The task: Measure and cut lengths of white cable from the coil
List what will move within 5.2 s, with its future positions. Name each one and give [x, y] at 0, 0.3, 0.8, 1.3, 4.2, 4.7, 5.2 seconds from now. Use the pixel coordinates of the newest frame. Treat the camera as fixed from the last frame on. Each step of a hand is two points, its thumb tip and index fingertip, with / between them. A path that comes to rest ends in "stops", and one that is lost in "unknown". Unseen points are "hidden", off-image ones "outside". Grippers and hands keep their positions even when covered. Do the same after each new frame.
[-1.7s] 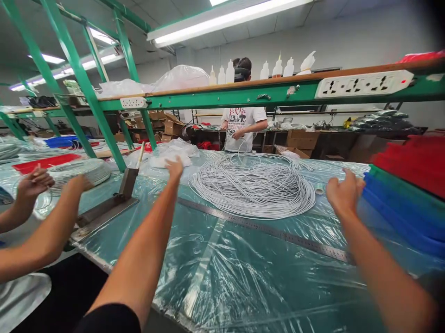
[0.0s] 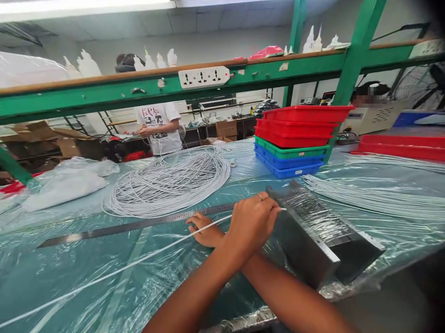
length of white cable: [132, 265] [196, 252] [162, 252] [157, 255] [122, 255] hidden hidden
left hand: [276, 211]/[274, 212] [279, 219]/[278, 220] [275, 219]/[274, 219] [273, 217]/[274, 215] [145, 254]/[161, 261] unknown

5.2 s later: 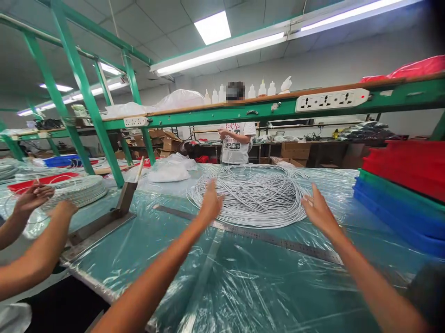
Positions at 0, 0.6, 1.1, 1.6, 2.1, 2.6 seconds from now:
length of white cable: hidden [95, 239] [130, 299] [261, 293] [316, 295] [253, 276]
left hand: [228, 197]/[224, 187] outside/[120, 316] outside outside outside outside
right hand: [298, 202]/[306, 185] [274, 255]/[263, 242] stops

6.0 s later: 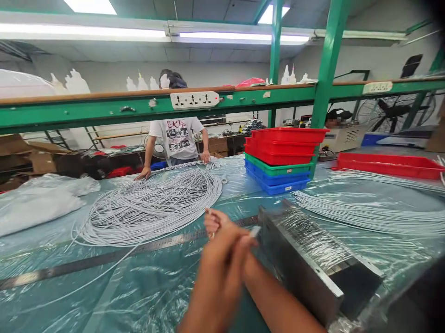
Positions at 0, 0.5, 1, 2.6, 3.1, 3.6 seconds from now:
length of white cable: [132, 251] [201, 263] hidden hidden hidden hidden
length of white cable: hidden hidden hidden [130, 287] [157, 288] [133, 301]
right hand: [207, 211]/[207, 215] [233, 199]/[232, 198] [212, 174]/[217, 169] [168, 280]/[155, 276] [169, 276]/[156, 273] [165, 269]/[160, 278]

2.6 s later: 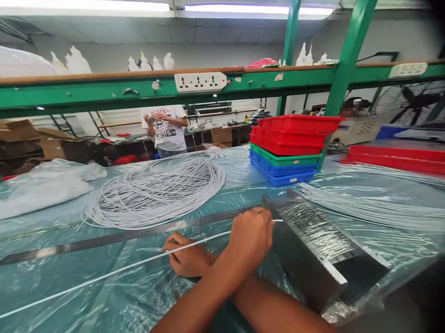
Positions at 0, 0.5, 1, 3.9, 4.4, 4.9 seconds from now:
length of white cable: [136, 265] [162, 267] [139, 277] [183, 255] [204, 261] hidden
left hand: [266, 223]/[267, 223] [268, 225]/[272, 224] [270, 227]/[273, 221] [125, 264]/[148, 266] unknown
right hand: [172, 260]/[159, 257] [173, 257]/[160, 254] [169, 250]/[164, 258] [211, 199]/[211, 199] [235, 180]/[230, 183] [193, 189]/[192, 176]

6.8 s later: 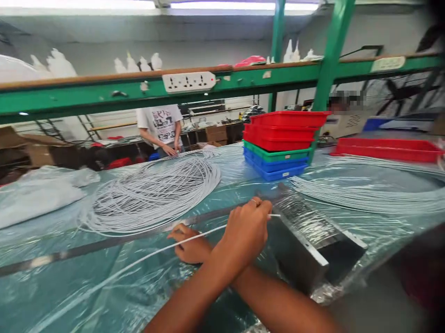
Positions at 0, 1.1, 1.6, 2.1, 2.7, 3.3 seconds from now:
length of white cable: [143, 259] [91, 286] [87, 294] [83, 300] [100, 290] [97, 290]
left hand: [260, 215]/[264, 213] [269, 223]/[265, 208] unknown
right hand: [177, 245]/[168, 238] [181, 241]/[167, 238] [168, 247]/[166, 251] [168, 242]/[168, 248] [166, 247]/[166, 255] [161, 254]/[164, 284]

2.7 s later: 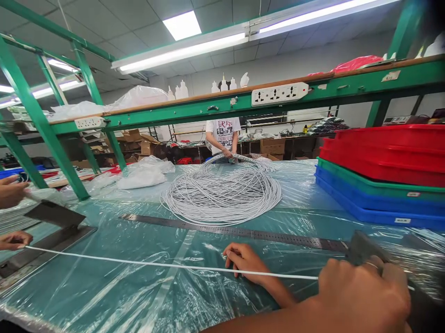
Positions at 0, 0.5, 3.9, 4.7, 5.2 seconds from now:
length of white cable: hidden hidden hidden outside [119, 265]
right hand: [226, 251]/[224, 259] [224, 257]/[224, 291] [259, 243]/[253, 228] [255, 243]/[248, 237] [248, 244]/[246, 247]

